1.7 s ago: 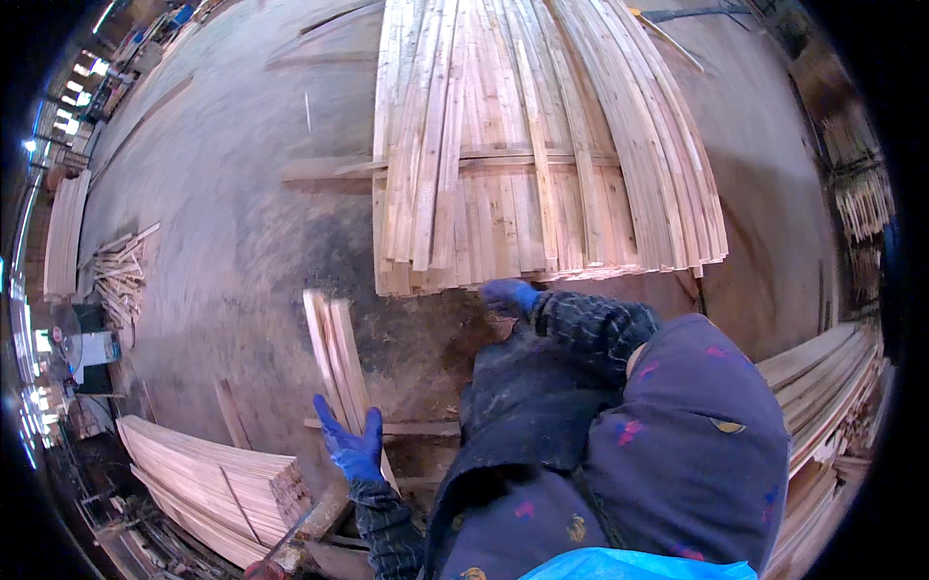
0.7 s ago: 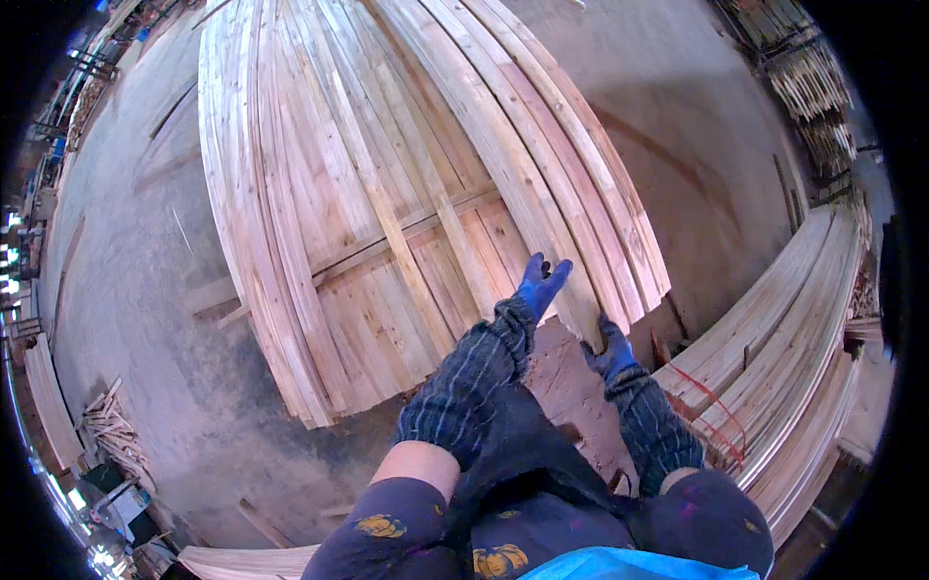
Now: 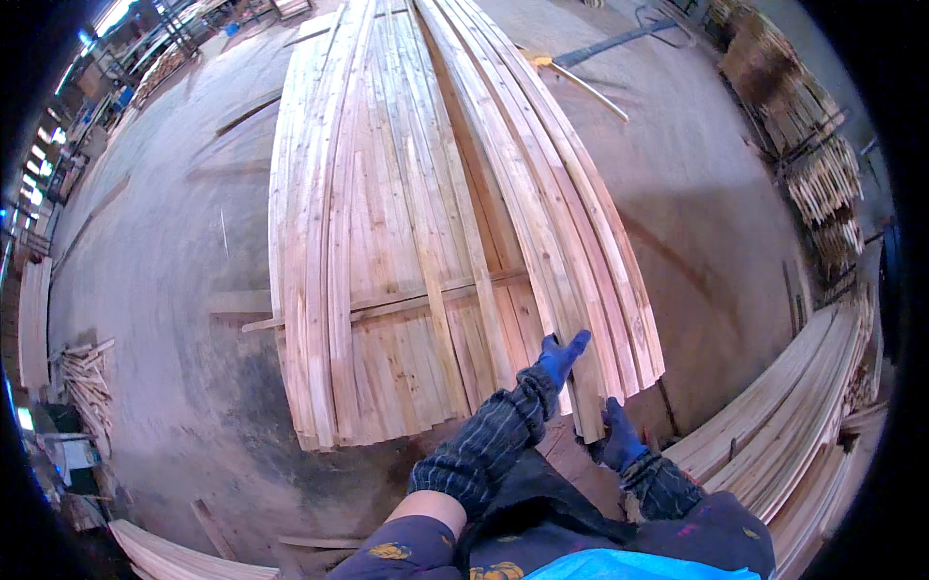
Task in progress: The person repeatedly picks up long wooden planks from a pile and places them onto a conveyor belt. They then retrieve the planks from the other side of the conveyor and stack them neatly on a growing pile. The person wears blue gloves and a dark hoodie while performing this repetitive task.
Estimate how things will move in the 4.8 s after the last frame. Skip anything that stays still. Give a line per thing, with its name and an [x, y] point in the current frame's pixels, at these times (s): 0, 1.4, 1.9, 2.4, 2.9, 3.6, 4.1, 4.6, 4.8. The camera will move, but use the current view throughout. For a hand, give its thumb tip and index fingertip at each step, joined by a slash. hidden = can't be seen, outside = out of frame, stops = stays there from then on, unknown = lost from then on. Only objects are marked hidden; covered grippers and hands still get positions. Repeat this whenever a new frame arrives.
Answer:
bundle of long wooden planks: [523, 200] [353, 498] outside outside outside outside [267, 577] [278, 544] [265, 541]
left hand: [584, 335]/[566, 335] outside outside outside [341, 573]/[309, 565] outside outside/[296, 577] outside outside/[270, 576]
right hand: [610, 398]/[588, 403] [376, 284]/[355, 304] [329, 342]/[304, 362] [256, 386]/[244, 399] [293, 511]/[295, 524] [270, 489]/[276, 488] [302, 545]/[305, 542] [454, 435]/[453, 429] [510, 424]/[505, 424]

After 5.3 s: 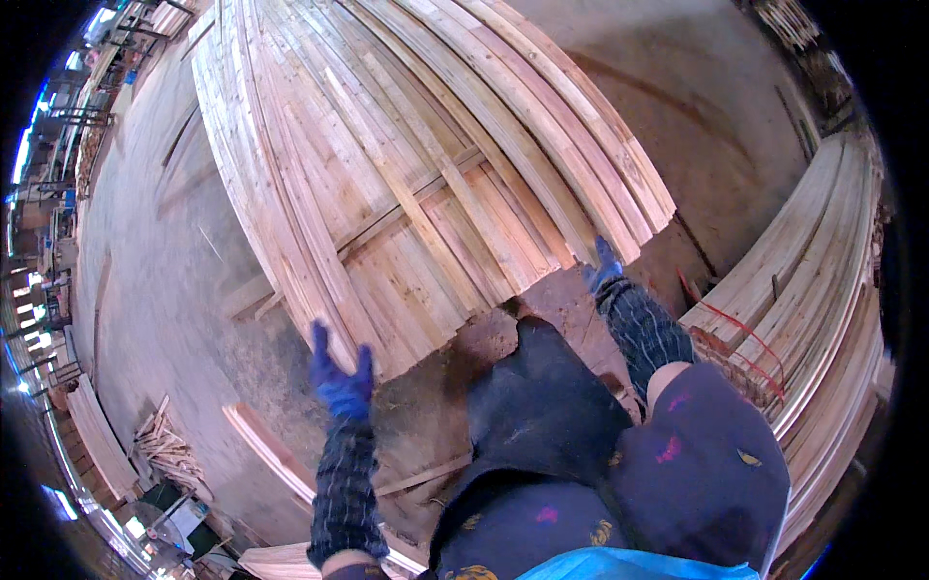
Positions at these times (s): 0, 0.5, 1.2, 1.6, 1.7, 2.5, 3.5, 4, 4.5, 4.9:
bundle of long wooden planks: [515, 128] [509, 112] [362, 168] [353, 224] [348, 225] [353, 285] [405, 508] [416, 529] [417, 560] [418, 523]
left hand: [365, 349]/[319, 327] [559, 210]/[544, 210] [449, 303]/[454, 297] [417, 356]/[457, 344] [415, 359]/[458, 347] [380, 410]/[438, 379] [469, 555]/[422, 560] [460, 556]/[426, 566] [500, 576]/outside [414, 512]/[383, 514]
right hand: [600, 237]/[597, 241] [602, 259]/[599, 259] [458, 226]/[445, 236] [394, 222]/[396, 223] [392, 222]/[399, 217] [354, 172]/[339, 201] [305, 240]/[295, 260] [257, 325]/[251, 344] [263, 409]/[262, 414] [340, 436]/[344, 452]

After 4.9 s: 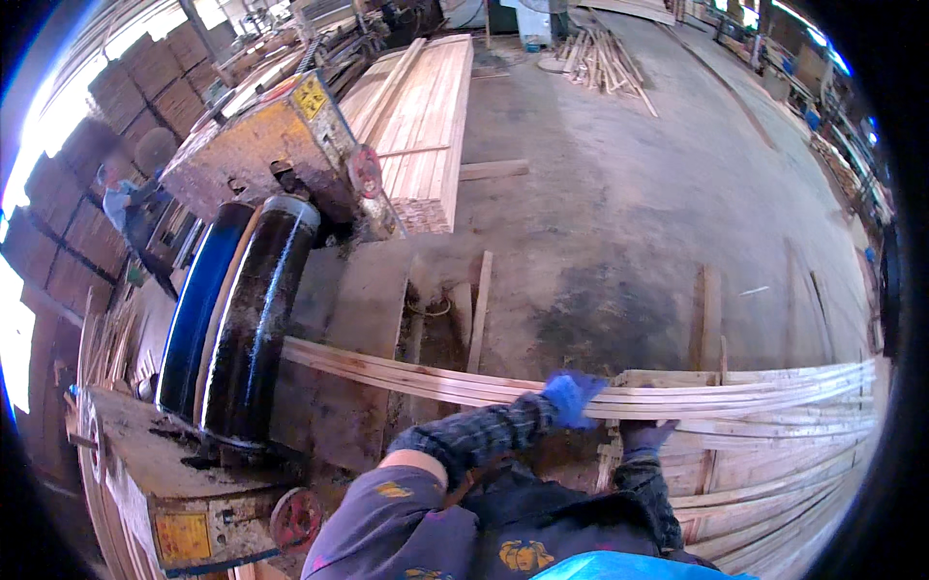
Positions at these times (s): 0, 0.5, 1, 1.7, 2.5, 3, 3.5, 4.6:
bundle of long wooden planks: [559, 399] [590, 411] [628, 391] [687, 382] [594, 319] [622, 373] [598, 418] hidden
bundle of long wooden planks: hidden hidden hidden [726, 513] [697, 515] [702, 522] [697, 550] [762, 515]
left hand: [587, 422]/[596, 378] [498, 420]/[515, 380] [585, 418]/[610, 369] [649, 403]/[685, 359] [521, 370]/[560, 324] [634, 407]/[657, 375] [626, 507]/[647, 485] [691, 528]/[679, 524]
right hand: [679, 413]/[657, 388] [725, 429]/[710, 398] [637, 405]/[611, 390] [638, 513]/[631, 507] [589, 513]/[582, 514] [604, 512]/[608, 527] [625, 553]/[634, 568] [637, 540]/[640, 521]

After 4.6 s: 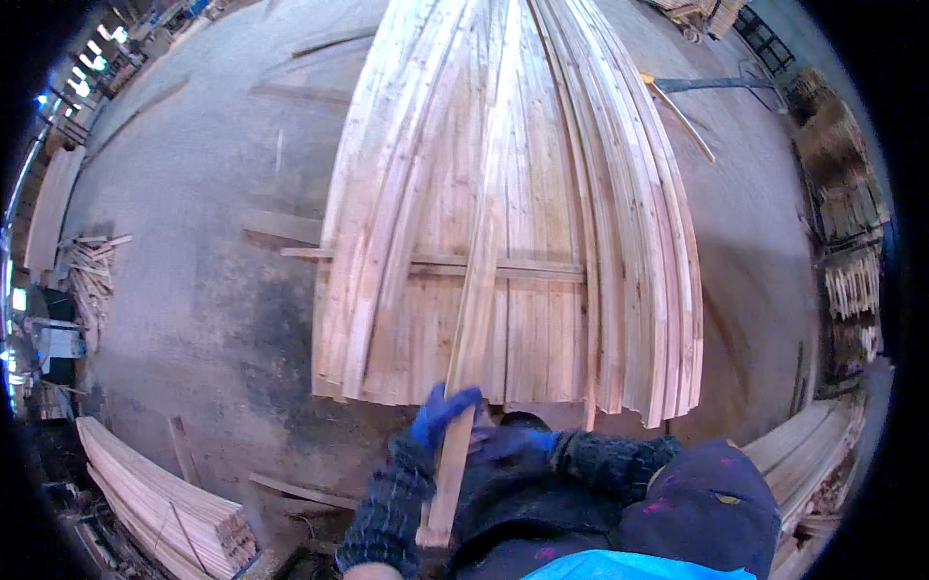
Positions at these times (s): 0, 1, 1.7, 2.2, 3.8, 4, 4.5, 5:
bundle of long wooden planks: [485, 254] [361, 546] outside [323, 563] [319, 518] [303, 538] [281, 516] [259, 502]
left hand: [480, 389]/[479, 389] outside outside outside/[309, 576] outside outside [314, 531]/[265, 508] [315, 456]/[263, 432]
right hand: [490, 453]/[468, 439] [423, 299]/[383, 316] [324, 259]/[274, 285] [323, 417]/[302, 424] [331, 377]/[298, 391] [315, 428]/[288, 443] [366, 439]/[352, 441] [604, 429]/[586, 428]

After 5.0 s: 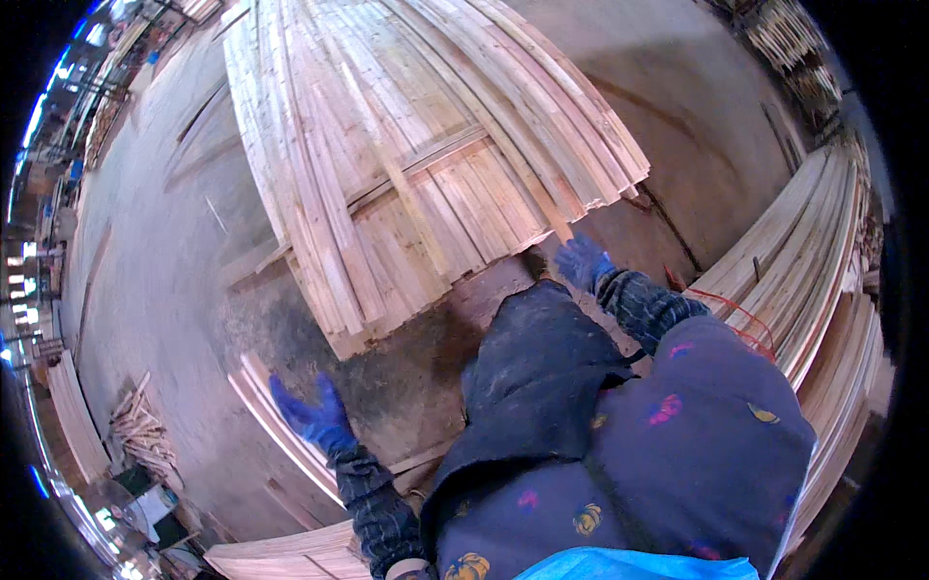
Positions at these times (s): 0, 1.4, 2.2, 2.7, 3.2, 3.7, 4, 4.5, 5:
bundle of long wooden planks: [482, 119] [472, 53] [404, 152] [373, 272] [412, 404] [392, 472] [380, 486] [373, 473] [367, 469]
left hand: [326, 375]/[276, 376] [540, 139]/[541, 160] [515, 466]/[504, 462] [446, 429]/[437, 420] [449, 456]/[414, 466] [440, 496]/[407, 508] [473, 543]/[449, 556] [388, 442]/[359, 450] [459, 507]/[424, 510]
right hand: [575, 232]/[561, 242] [592, 168]/[572, 191] [389, 144]/[388, 161] [392, 292]/[389, 319] [354, 173]/[342, 196] [269, 204]/[248, 251] [301, 280]/[292, 313] [349, 375]/[356, 405] [295, 302]/[296, 309]

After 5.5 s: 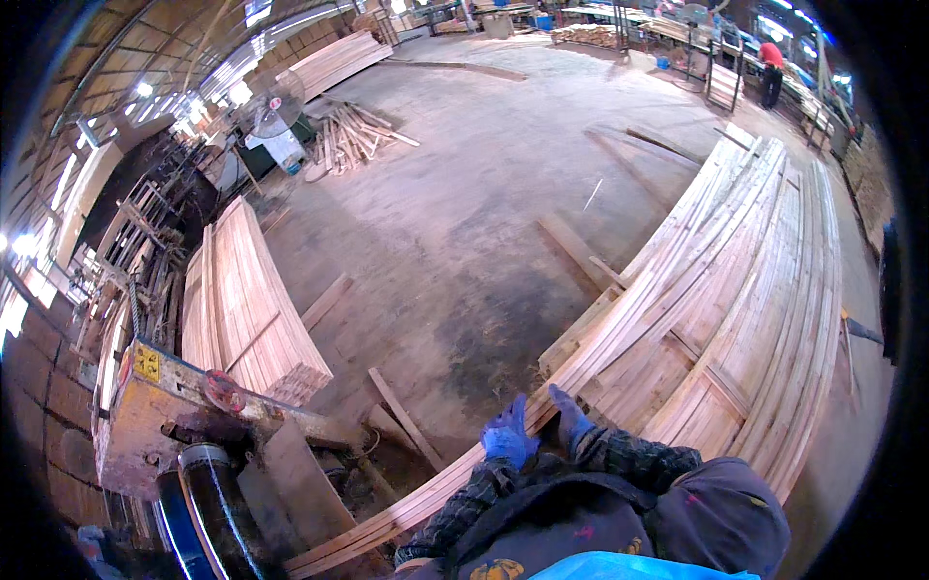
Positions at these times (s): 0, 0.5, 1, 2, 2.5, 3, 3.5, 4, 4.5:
bundle of long wooden planks: [523, 425] [551, 409] [553, 387] [620, 395] hidden hidden hidden hidden hidden
bundle of long pinkish wooden planks: [812, 351] [812, 351] [812, 351] [812, 351] [811, 415] [811, 392] [770, 359] [735, 361] [725, 373]
left hand: [533, 437]/[515, 401] [463, 504]/[442, 469] [506, 447]/[486, 401] [723, 459]/[729, 424] [767, 487]/[756, 478] [773, 469]/[756, 468] [706, 470]/[684, 465] [588, 482]/[580, 470] [597, 491]/[577, 474]
right hand: [557, 385]/[539, 389] [640, 330]/[604, 326] [555, 387]/[532, 397] [738, 527]/[729, 528] [729, 530]/[727, 529] [735, 543]/[719, 558] [774, 366]/[760, 363] [702, 377]/[686, 382] [756, 339]/[734, 334]

